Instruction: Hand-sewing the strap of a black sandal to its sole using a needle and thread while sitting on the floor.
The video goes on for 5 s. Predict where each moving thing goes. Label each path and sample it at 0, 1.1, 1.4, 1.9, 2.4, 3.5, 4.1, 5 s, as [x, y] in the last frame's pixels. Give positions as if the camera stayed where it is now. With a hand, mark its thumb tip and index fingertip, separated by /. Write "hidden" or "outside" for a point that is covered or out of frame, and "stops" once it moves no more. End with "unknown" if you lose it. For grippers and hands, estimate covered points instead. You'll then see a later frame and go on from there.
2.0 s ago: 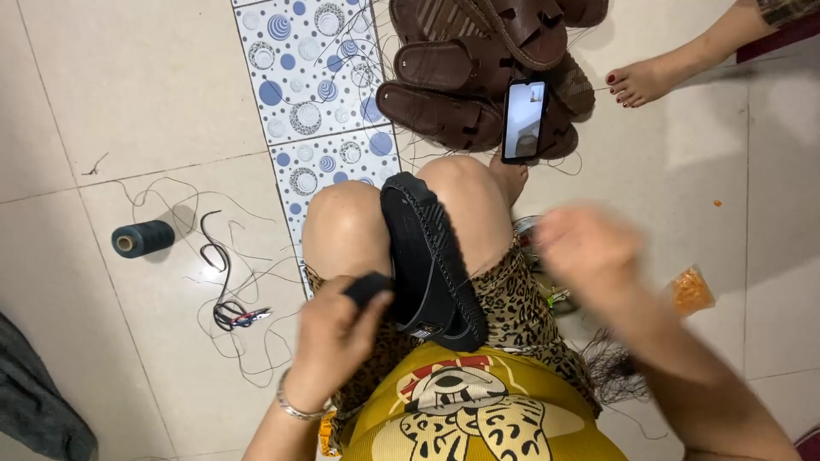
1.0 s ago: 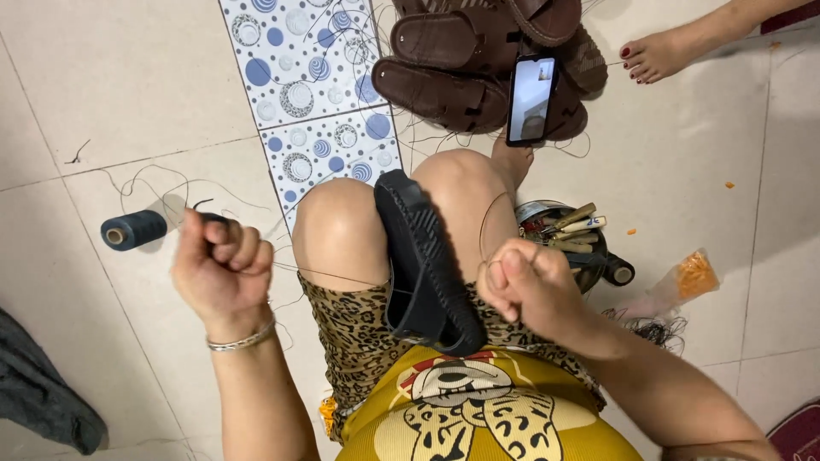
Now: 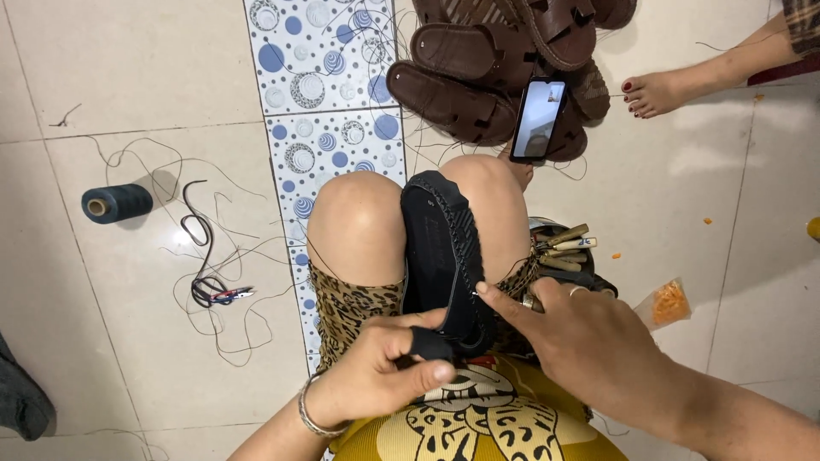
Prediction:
wooden-handled sewing awl: [524, 298] [485, 298] [493, 295] [562, 302] [556, 322] hidden hidden [521, 293]
black stitching thread: [324, 262] [510, 270] [441, 290] [373, 256] [506, 279] [345, 265] [358, 262] [334, 273]
left hand: [453, 377]/[447, 378] [392, 350]/[358, 359] [427, 296]/[437, 288] [344, 270]/[329, 229] [417, 312]/[415, 282] [245, 248]/[261, 243] [154, 183]/[193, 214] [434, 352]/[426, 359]
right hand: [538, 328]/[487, 284] [485, 306]/[485, 277] [489, 305]/[495, 273] [534, 311]/[518, 307] [524, 334]/[522, 338] unknown

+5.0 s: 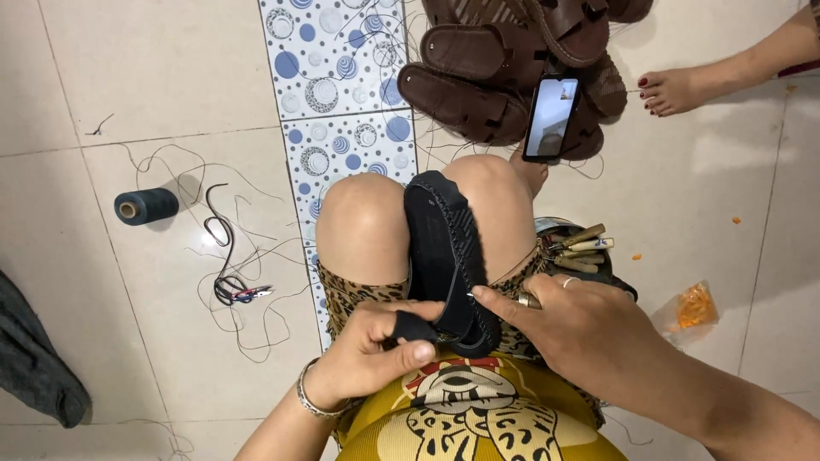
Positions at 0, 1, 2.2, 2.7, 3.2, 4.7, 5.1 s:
wooden-handled sewing awl: [524, 300] [607, 282] hidden [553, 300] hidden [492, 288] [509, 293]
black stitching thread: [336, 278] [513, 269] [522, 258] [383, 246] [361, 257] [436, 291] [484, 288]
left hand: [433, 358]/[426, 364] [415, 291]/[421, 262] [365, 285]/[369, 272] [259, 216]/[302, 220] [232, 173]/[267, 197] [425, 326]/[416, 325] [439, 300]/[444, 266]
right hand: [539, 321]/[485, 290] [587, 309]/[571, 272] [643, 224]/[642, 215] [526, 283]/[526, 253] [531, 230]/[524, 276] [486, 293]/[484, 263] [529, 302]/[513, 265]

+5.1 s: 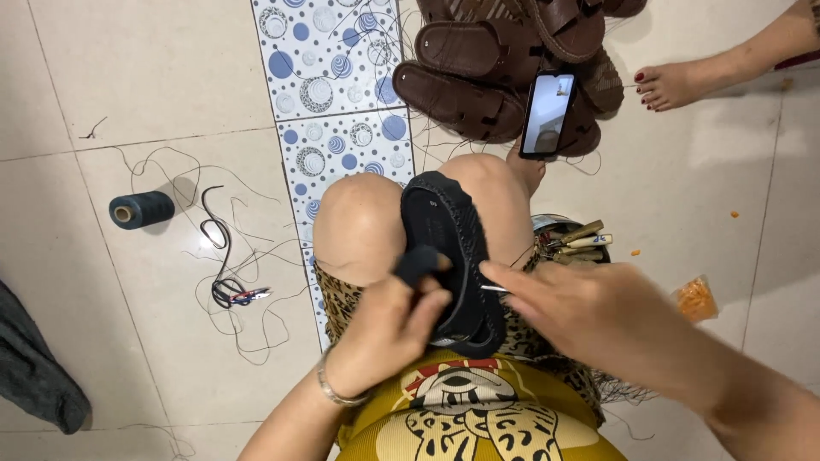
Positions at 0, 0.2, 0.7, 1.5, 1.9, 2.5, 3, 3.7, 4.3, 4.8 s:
wooden-handled sewing awl: [505, 291] [607, 290] [538, 307] [573, 297] [587, 293] [613, 231] [523, 293] [482, 283] [591, 265] [575, 267]
black stitching thread: [480, 287] [507, 266] [420, 272] [347, 260] [366, 257] [359, 263] [362, 262] [506, 227] [374, 241] [357, 261]
left hand: [436, 300]/[440, 266] [369, 276]/[371, 252] [381, 282]/[367, 251] [282, 241]/[291, 244] [199, 186]/[266, 212] [243, 225]/[239, 235] [463, 320]/[443, 334] [418, 319]/[426, 304] [348, 243]/[333, 216] [432, 297]/[433, 268]
right hand: [525, 300]/[509, 263] [581, 308]/[554, 261] [500, 311]/[499, 314] outside [496, 317]/[487, 303] [594, 235]/[594, 186] [537, 311]/[485, 282] [485, 291]/[493, 275] [549, 290]/[585, 295] [497, 298]/[506, 267]

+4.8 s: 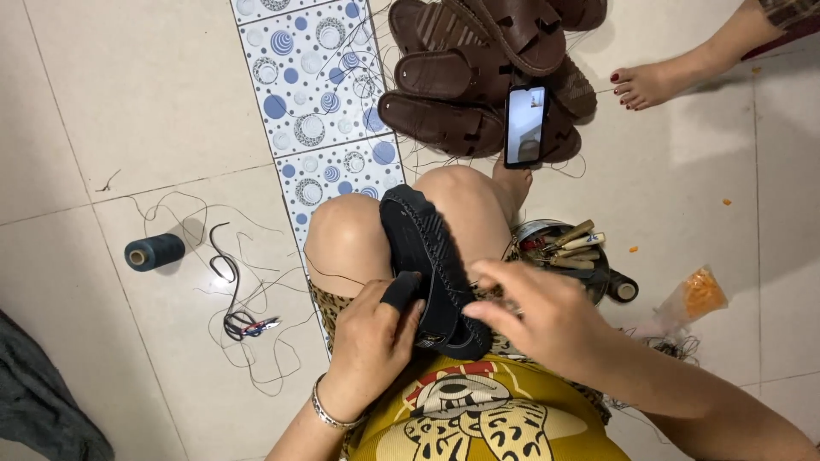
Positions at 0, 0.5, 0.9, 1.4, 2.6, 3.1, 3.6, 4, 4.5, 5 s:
black sandal: [430, 271] [427, 276] [427, 276] [427, 276] [427, 276] [401, 290] [407, 262] [411, 258] [411, 262] [415, 277]
wooden-handled sewing awl: [551, 264] [539, 267] hidden hidden [616, 266] [563, 258] [541, 208] [536, 196] [529, 204] [560, 243]
black stitching thread: [342, 278] [489, 263] [371, 282] [345, 281] [334, 289] hidden hidden hidden hidden hidden
left hand: [416, 306]/[414, 278] [369, 285]/[364, 275] [355, 285]/[349, 270] [225, 262]/[244, 265] [246, 283]/[225, 270] [369, 283]/[347, 260] [370, 271]/[358, 249] [374, 271]/[360, 246] [374, 270]/[361, 244] [372, 277]/[352, 254]
right hand: [479, 302]/[483, 270] [520, 244]/[526, 248] [504, 280]/[488, 264] [818, 178]/[805, 171] [616, 262]/[610, 256] [554, 261]/[553, 247] [547, 170]/[547, 169] [550, 155]/[535, 164] [545, 163]/[535, 170] [557, 206]/[553, 204]

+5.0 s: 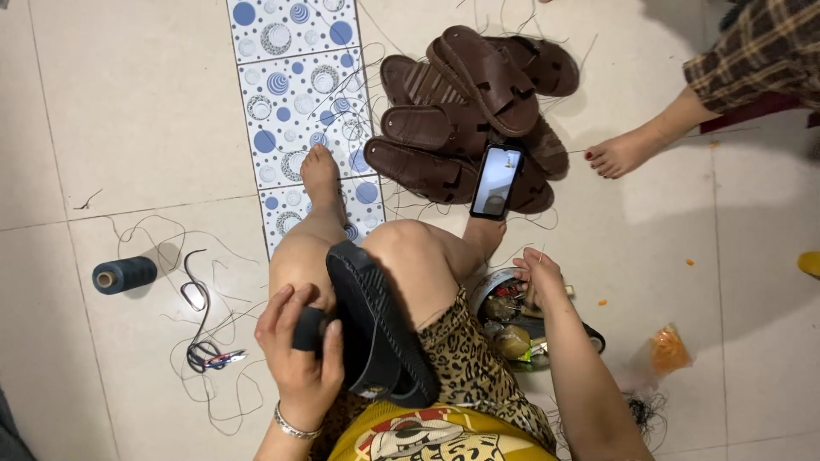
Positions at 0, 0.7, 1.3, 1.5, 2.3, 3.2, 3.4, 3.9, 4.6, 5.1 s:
black sandal: [378, 327] [396, 328] [387, 316] [382, 309] [383, 317] [383, 317] [381, 318] [379, 319] [373, 319] [373, 319]
wooden-handled sewing awl: [532, 289] [489, 343] [442, 329] [438, 319] [406, 334] [464, 351] [461, 383] hidden hidden hidden
black stitching thread: hidden [445, 329] hidden hidden [368, 341] [413, 352] [428, 334] [455, 301] [326, 295] [311, 290]
left hand: [338, 323]/[320, 300] [419, 376]/[380, 394] [415, 364]/[393, 383] [413, 358]/[400, 375] [355, 357]/[353, 357] [354, 358]/[323, 324] [400, 348]/[381, 327] [392, 347]/[377, 322] [296, 236]/[305, 234] [227, 226]/[249, 219]
right hand: [530, 254]/[526, 251] [489, 344]/[459, 316] [461, 349]/[417, 325] [448, 341]/[416, 318] [416, 330]/[404, 304] [444, 369]/[451, 368] [435, 391]/[443, 397] [542, 265]/[550, 264] [433, 382]/[434, 381] [429, 404]/[429, 408]

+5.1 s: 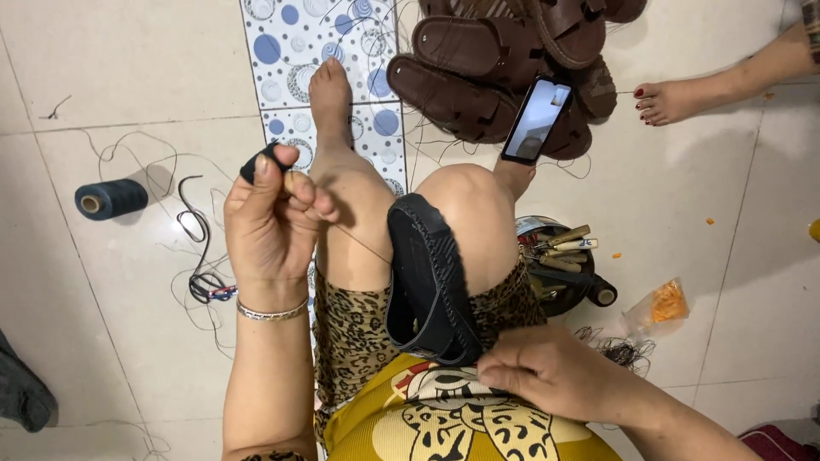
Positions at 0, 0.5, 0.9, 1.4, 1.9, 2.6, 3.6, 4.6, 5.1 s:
black sandal: [429, 279] [429, 279] [440, 277] [434, 271] [448, 277] [444, 276] [431, 274] stops
wooden-handled sewing awl: hidden hidden [520, 306] [499, 306] [480, 306] [483, 304] [479, 310] [519, 186] hidden
black stitching thread: [363, 245] [354, 253] [356, 281] [406, 291] [455, 300] [360, 287] [395, 311] [362, 252] [358, 254]
left hand: [261, 160]/[287, 152] [247, 182]/[265, 190] [445, 332]/[424, 304] [447, 329]/[426, 343] [433, 319]/[442, 296] [452, 336]/[429, 322] [378, 324]/[381, 312] [384, 235]/[347, 196] [380, 233]/[343, 193]
right hand: [488, 372]/[484, 374] [547, 239]/[545, 234] [509, 315]/[477, 295] [471, 303]/[479, 314] [518, 314]/[505, 292] [522, 319]/[502, 302] [510, 326]/[493, 299] [522, 187]/[525, 155] [518, 191]/[526, 159]

